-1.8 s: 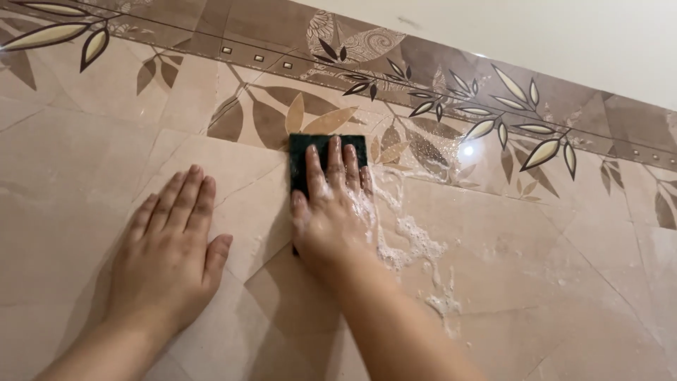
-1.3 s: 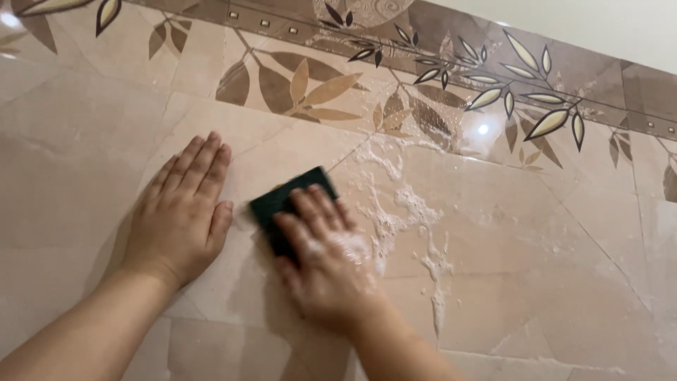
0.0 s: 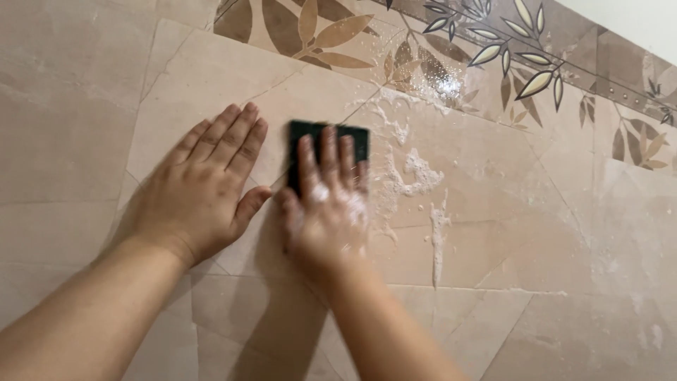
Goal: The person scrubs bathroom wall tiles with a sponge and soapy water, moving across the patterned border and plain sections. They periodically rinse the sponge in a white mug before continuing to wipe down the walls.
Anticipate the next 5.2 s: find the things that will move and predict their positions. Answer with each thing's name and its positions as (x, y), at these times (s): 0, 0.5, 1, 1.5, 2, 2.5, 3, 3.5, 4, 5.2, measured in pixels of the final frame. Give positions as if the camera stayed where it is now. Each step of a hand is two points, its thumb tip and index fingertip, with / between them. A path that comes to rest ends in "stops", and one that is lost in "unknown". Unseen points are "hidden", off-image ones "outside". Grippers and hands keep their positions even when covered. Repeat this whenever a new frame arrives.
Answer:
dark green scouring sponge: (328, 178) (347, 194) (290, 183) (287, 143) (260, 146) (217, 142) (244, 108) (182, 145) (221, 88) (241, 199)
left hand: (270, 186)/(260, 120) (262, 182)/(251, 118) (238, 181)/(223, 115) (220, 161)/(200, 98) (214, 123)/(194, 61) (191, 110)/(172, 44) (175, 124)/(159, 56) (147, 114)/(130, 44) (137, 112)/(126, 45) (215, 149)/(203, 88)
right hand: (285, 189)/(309, 136) (310, 214)/(331, 157) (245, 212)/(259, 150) (231, 153)/(264, 94) (231, 175)/(223, 115) (160, 172)/(166, 112) (202, 114)/(221, 58) (140, 183)/(137, 127) (175, 94)/(192, 35) (195, 226)/(217, 164)

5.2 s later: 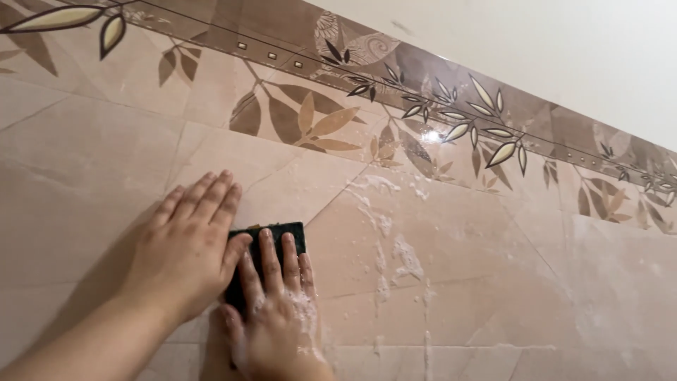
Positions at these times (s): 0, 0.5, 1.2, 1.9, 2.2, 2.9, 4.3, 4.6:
dark green scouring sponge: (269, 280) (302, 219) (316, 218) (353, 280) (383, 242) (300, 268) (178, 239) (144, 283)
left hand: (246, 234)/(236, 180) (264, 246)/(250, 199) (258, 261)/(247, 208) (260, 259)/(249, 204) (254, 260)/(241, 203) (247, 255)/(240, 201) (126, 211)/(120, 151) (121, 213)/(123, 150)
right hand: (225, 311)/(247, 248) (265, 232)/(286, 184) (279, 232)/(301, 179) (327, 305)/(337, 245) (348, 246)/(373, 202) (283, 317)/(269, 259) (131, 271)/(139, 207) (126, 335)/(98, 282)

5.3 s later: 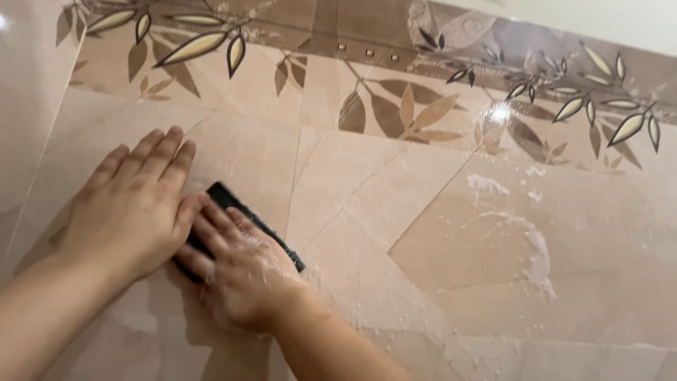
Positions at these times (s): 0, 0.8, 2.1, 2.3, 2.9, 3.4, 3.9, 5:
dark green scouring sponge: (235, 246) (188, 244) (315, 320) (338, 278) outside (341, 342) (417, 348) (285, 320)
left hand: (196, 194)/(183, 141) (162, 236)/(151, 180) (252, 332)/(241, 276) (270, 347)/(259, 289) (296, 371)/(280, 311) (299, 363)/(284, 305) (299, 373)/(285, 308) outside/(199, 328)
right hand: (198, 283)/(178, 229) (131, 279)/(128, 215) (286, 359)/(279, 301) (307, 305)/(307, 249) outside/(305, 353) (303, 365)/(316, 304) (378, 349)/(408, 304) (249, 348)/(247, 288)

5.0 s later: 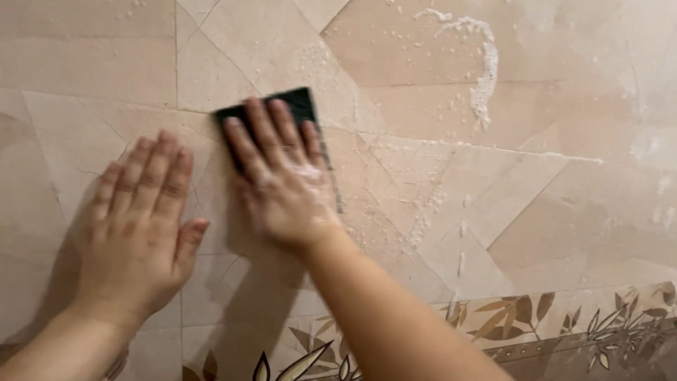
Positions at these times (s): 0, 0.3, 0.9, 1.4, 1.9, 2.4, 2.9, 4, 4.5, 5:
dark green scouring sponge: (277, 153) (228, 209) (262, 171) (171, 240) (182, 167) (175, 246) (240, 197) (319, 174) (349, 300) (364, 203)
left hand: (204, 220)/(183, 148) (191, 208)/(160, 143) (199, 210)/(171, 146) (122, 222)/(87, 160) (100, 224)/(69, 153) (142, 238)/(106, 175) (178, 241)/(154, 180) (291, 240)/(276, 191) (334, 262)/(326, 215) (354, 245)/(338, 196)
right hand: (238, 177)/(233, 114) (197, 256)/(169, 205) (233, 203)/(214, 142) (134, 296)/(112, 249) (146, 204)/(105, 152) (146, 295)/(125, 263) (210, 226)/(193, 174) (286, 184)/(305, 139) (319, 315)/(330, 275) (333, 216)/(349, 175)

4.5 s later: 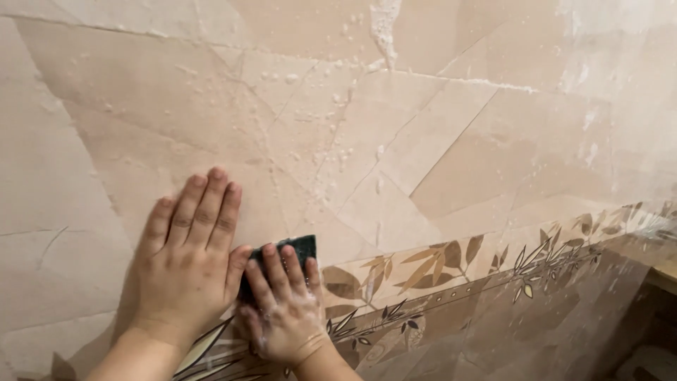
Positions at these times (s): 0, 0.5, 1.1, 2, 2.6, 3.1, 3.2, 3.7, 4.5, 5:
dark green scouring sponge: (281, 284) (285, 161) (354, 223) (390, 228) (339, 250) (347, 194) (344, 205) (422, 208) (442, 188) (428, 201)
left hand: (248, 244)/(231, 183) (272, 220)/(244, 154) (322, 228)/(308, 173) (308, 222)/(305, 168) (317, 231)/(304, 177) (329, 229)/(311, 171) (333, 224)/(311, 168) (391, 214)/(374, 165) (418, 205)/(395, 158) (445, 196)/(425, 152)
right hand: (244, 307)/(253, 257) (244, 183)/(258, 123) (331, 246)/(337, 202) (362, 244)/(370, 203) (315, 276)/(317, 233) (316, 205)/(339, 158) (314, 225)/(324, 176) (392, 223)/(406, 180) (415, 210)/(420, 168) (410, 232)/(400, 188)

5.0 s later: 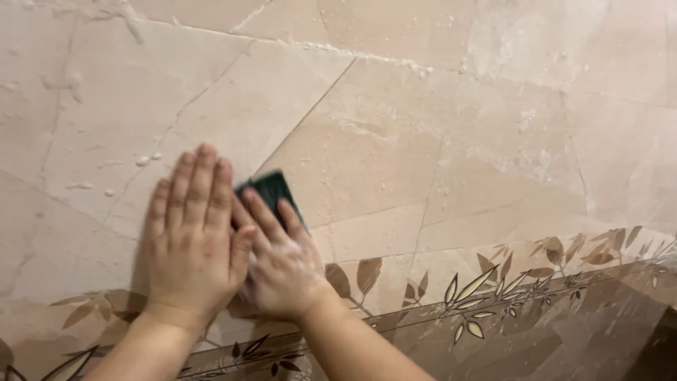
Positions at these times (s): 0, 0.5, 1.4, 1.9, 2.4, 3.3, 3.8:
dark green scouring sponge: (267, 224) (344, 197) (326, 168) (269, 248) (290, 152) (343, 160) (359, 247)
left hand: (247, 222)/(219, 159) (285, 224)/(261, 164) (284, 223)/(257, 161) (258, 239)/(230, 182) (249, 229)/(212, 166) (325, 228)/(300, 169) (360, 235)/(346, 183)
right hand: (232, 266)/(220, 207) (308, 216)/(317, 165) (289, 195)/(296, 134) (255, 295)/(234, 254) (255, 196)/(249, 132) (314, 192)/(318, 129) (331, 276)/(333, 228)

